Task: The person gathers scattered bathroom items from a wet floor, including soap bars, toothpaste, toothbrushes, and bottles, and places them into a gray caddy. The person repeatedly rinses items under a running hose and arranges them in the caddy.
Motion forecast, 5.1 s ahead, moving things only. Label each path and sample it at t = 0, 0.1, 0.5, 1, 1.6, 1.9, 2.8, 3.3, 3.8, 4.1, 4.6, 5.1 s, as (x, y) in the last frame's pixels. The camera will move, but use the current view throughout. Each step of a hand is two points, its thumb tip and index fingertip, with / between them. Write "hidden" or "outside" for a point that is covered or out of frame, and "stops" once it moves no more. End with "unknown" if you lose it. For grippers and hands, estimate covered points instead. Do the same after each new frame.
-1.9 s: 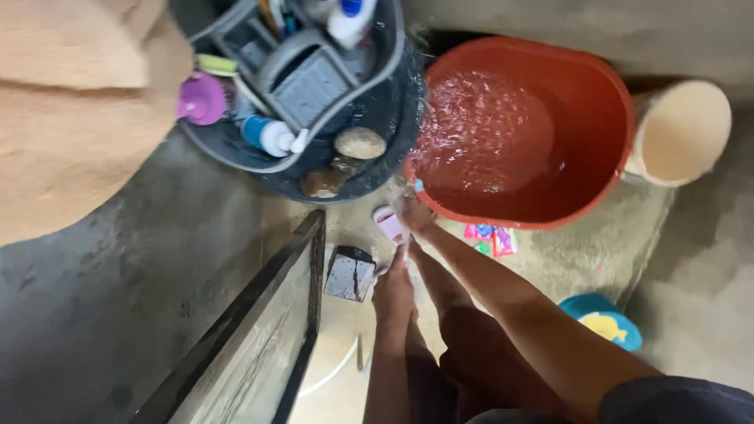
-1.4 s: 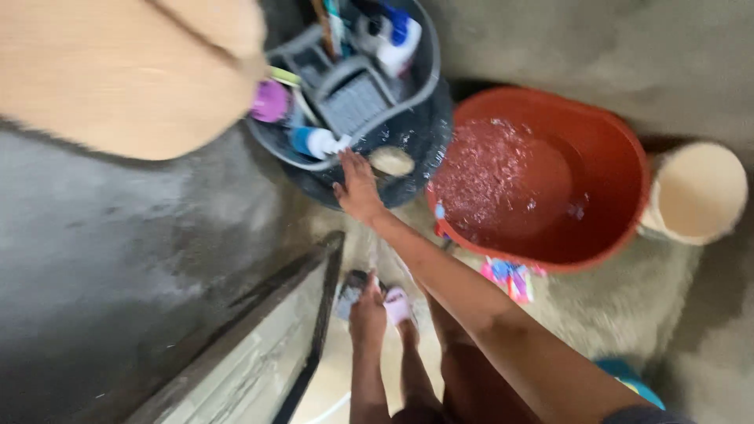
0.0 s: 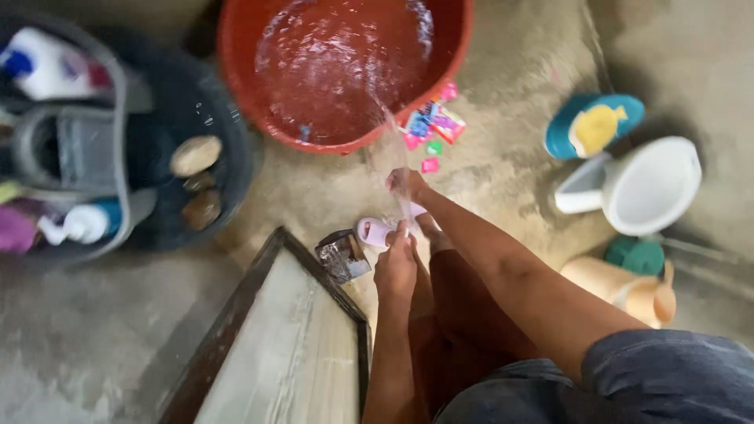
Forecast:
white water hose: hidden hidden hidden (460, 248) (444, 233) (379, 167) (371, 159) stops
red and white toothpaste tube: hidden hidden (414, 120) (414, 120) (414, 120) (414, 120) (446, 119) (475, 112) (475, 97) (470, 110) (460, 102) (477, 110)
orange comb: hidden hidden (464, 82) (464, 82) (464, 82) (464, 82) (464, 82) (464, 82) (464, 82) (483, 35) (470, 53) (468, 57)
pink sachet: (448, 91) (448, 91) (448, 91) (448, 91) (448, 91) (448, 91) (448, 91) (448, 91) (454, 74) (456, 81) (459, 94) (471, 93)
green and white sachet: hidden hidden hidden hidden (453, 105) (453, 109) (457, 124) hidden hidden hidden hidden hidden
left hand: (409, 244)/(404, 222) (430, 246)/(423, 225) (495, 243)/(492, 223) (520, 170)/(514, 157) (436, 143)/(441, 135) (414, 137)/(415, 129) (449, 114)/(448, 113) (408, 125)/(409, 113) (429, 101)/(431, 86) (463, 62)/(470, 48) (447, 63)/(446, 55) (451, 68)/(451, 59)
right hand: (391, 178)/(387, 185) (407, 187)/(403, 191) (467, 186)/(461, 189) (480, 157)/(479, 156) (458, 118)/(459, 107) (458, 116)/(454, 109) (461, 107)/(453, 106) (473, 110)/(475, 97) (454, 85)/(456, 71) (450, 98)/(450, 89) (458, 105)/(462, 94) (472, 99)/(472, 95)

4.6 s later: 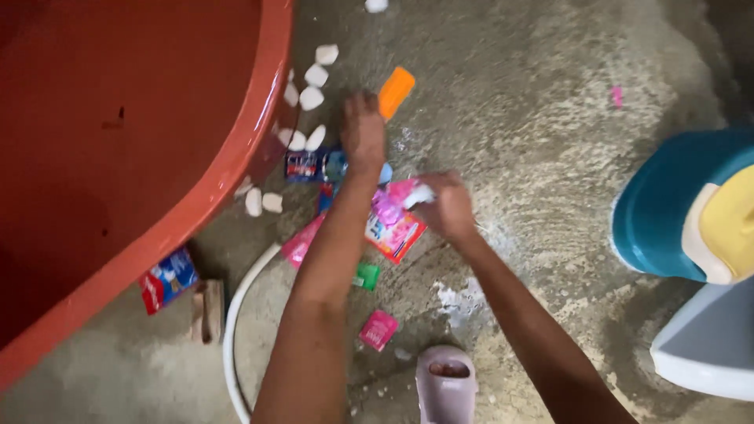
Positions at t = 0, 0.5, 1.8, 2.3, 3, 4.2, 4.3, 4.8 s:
red and white toothpaste tube: (419, 197) (458, 217) (328, 259) (393, 259) (481, 248) (400, 248) (396, 245) (379, 258)
orange comb: (394, 94) (365, 119) (366, 287) stops
pink sachet: (401, 191) (407, 218) hidden (294, 357) (429, 250) (297, 261) (297, 258) (280, 276)
larger pink sachet: (302, 243) (302, 243) (299, 306) (302, 307) (459, 210) (336, 225) (330, 219) (310, 234)
dark blue Clear sachet strip: (333, 261) (333, 261) (333, 261) (333, 261) (343, 170) (369, 182) (353, 213) (348, 246)
red and blue Colgate sachet: (168, 279) (168, 279) (168, 279) (168, 279) (168, 279) (168, 279) (168, 279) (239, 238)
left hand: (380, 116)/(373, 98) (370, 135)/(367, 112) (327, 278)/(308, 253) (337, 247)/(341, 239) (328, 176)/(323, 168) (351, 195)/(350, 186) (325, 211)/(336, 204) (241, 237)/(243, 239)
right hand: (412, 208)/(417, 184) (437, 197)/(438, 185) (332, 266)/(319, 253) (396, 273)/(372, 259) (477, 217)/(482, 207) (383, 227)/(385, 209) (378, 222)/(378, 210) (358, 234)/(359, 218)

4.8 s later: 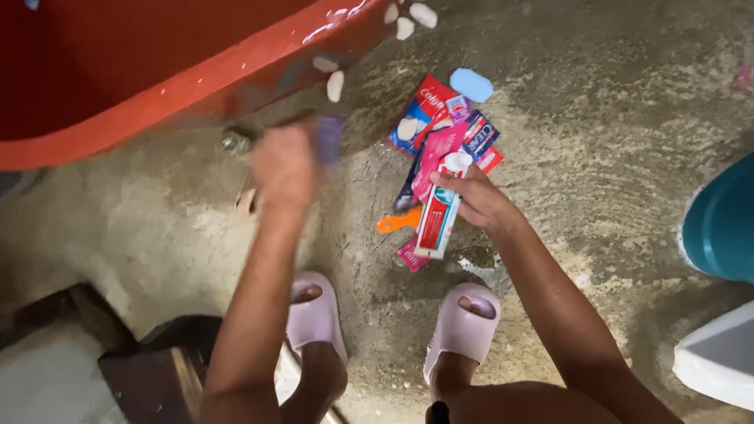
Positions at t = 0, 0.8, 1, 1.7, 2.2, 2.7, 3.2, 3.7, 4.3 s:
red and white toothpaste tube: (441, 208) (526, 188) (532, 195) hidden hidden hidden hidden hidden hidden
pink sachet: (428, 177) (529, 147) (536, 154) hidden hidden hidden hidden hidden hidden
larger pink sachet: (443, 145) (559, 119) (568, 125) hidden hidden hidden hidden hidden hidden
dark blue Clear sachet strip: (411, 188) (509, 147) (516, 152) hidden hidden hidden hidden hidden hidden
red and blue Colgate sachet: (326, 139) (443, 96) (450, 106) hidden hidden hidden hidden hidden hidden
red and blue Colgate sachet: (421, 114) (421, 114) (456, 111) hidden hidden hidden hidden hidden hidden
left hand: (307, 145)/(306, 149) (438, 107)/(419, 79) (431, 97)/(420, 89) unknown
right hand: (434, 175)/(437, 160) (536, 146)/(540, 139) (544, 152)/(551, 143) unknown

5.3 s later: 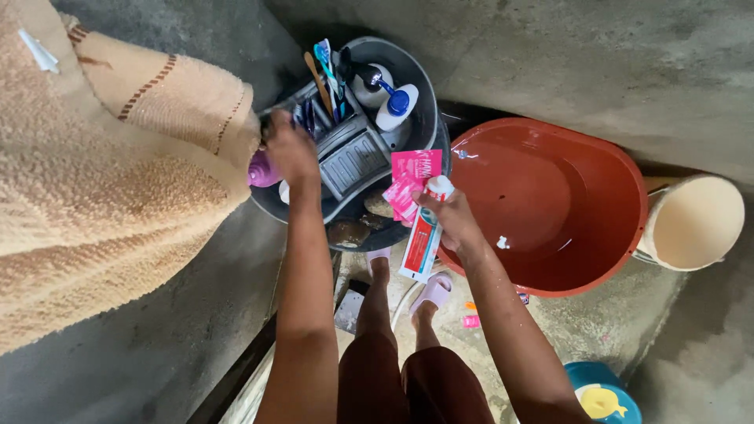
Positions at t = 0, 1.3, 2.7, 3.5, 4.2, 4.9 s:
red and white toothpaste tube: (425, 233) (424, 237) (391, 167) (349, 183) (372, 211) (273, 92)
pink sachet: (403, 199) (292, 133) hidden hidden hidden hidden
larger pink sachet: (417, 166) (285, 118) hidden hidden hidden hidden
green and white sachet: hidden hidden (339, 166) (298, 123) stops
left hand: (289, 126)/(277, 106) (281, 133)/(270, 122) (356, 179)/(349, 161) (335, 194)/(330, 173) (362, 184)/(354, 162) (268, 110)/(251, 78)
right hand: (415, 194)/(421, 189) (406, 201)/(400, 192) (414, 153)/(419, 149) (366, 189)/(360, 191) (374, 197)/(377, 194) (414, 218)/(413, 204)

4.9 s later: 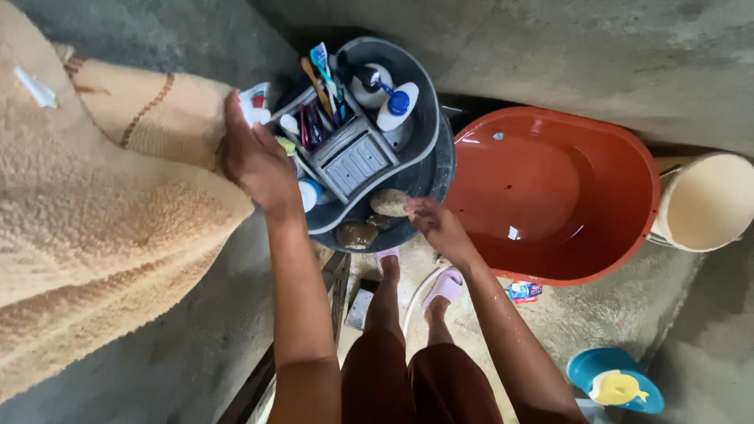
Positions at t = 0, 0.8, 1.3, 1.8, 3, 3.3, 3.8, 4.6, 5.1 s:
red and white toothpaste tube: (254, 106) (300, 142) (345, 148) stops
gray caddy with toiletries: (350, 141) (350, 141) (376, 167) (382, 147) stops
blue Clear Men sachet strip: hidden hidden hidden hidden (529, 309) (529, 309) (537, 311) (657, 398) (556, 295)
red Surf detergent packet: (523, 292) (523, 292) (523, 292) (523, 292) (523, 292) (523, 292) (526, 299) (545, 344) (487, 200)
left hand: (254, 122)/(233, 92) (308, 156)/(279, 134) (328, 241)/(306, 222) (379, 271)/(372, 255) (533, 325)/(534, 317) (519, 294)/(519, 287) (523, 302)/(524, 295) (535, 344)/(533, 332) (467, 208)/(471, 192)
right hand: (413, 218)/(411, 204) (415, 170)/(424, 163) (448, 171)/(457, 165) (476, 260)/(482, 244) (566, 378)/(564, 373) (536, 332)/(538, 330) (545, 312)/(544, 307) (657, 396)/(648, 378) (548, 313)/(545, 282)

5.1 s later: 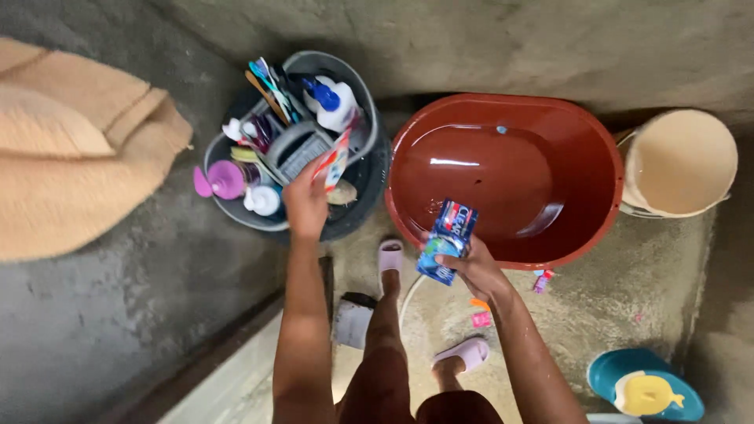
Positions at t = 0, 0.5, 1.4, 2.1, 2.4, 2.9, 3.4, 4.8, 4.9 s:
blue Clear Men sachet strip: (447, 241) (422, 193) (651, 405) outside (652, 338) (599, 285) (594, 278) stops
red Surf detergent packet: (336, 157) (351, 123) hidden hidden hidden hidden hidden hidden hidden
purple sachet: (541, 283) (541, 283) (541, 283) (541, 283) (541, 283) (557, 264) (553, 269) (555, 276) (555, 276)
small pink wrapper scrap: (637, 318) (637, 318) (637, 318) (637, 318) (637, 318) (637, 318) hidden (617, 279) (618, 279)
left hand: (323, 169)/(324, 154) (405, 178)/(402, 162) (587, 366)/(582, 364) (545, 322)/(544, 316) (539, 283)/(535, 278) (555, 272)/(553, 258) (549, 265)/(548, 264) (550, 262)/(547, 254) (551, 251)/(549, 244)
right hand: (436, 259)/(435, 231) (415, 216)/(413, 209) (588, 382)/(583, 384) (694, 391)/(702, 376) (611, 333)/(615, 331) (567, 292)/(573, 284) (617, 281)/(626, 275) (615, 282)/(616, 280) (618, 279)/(617, 279)

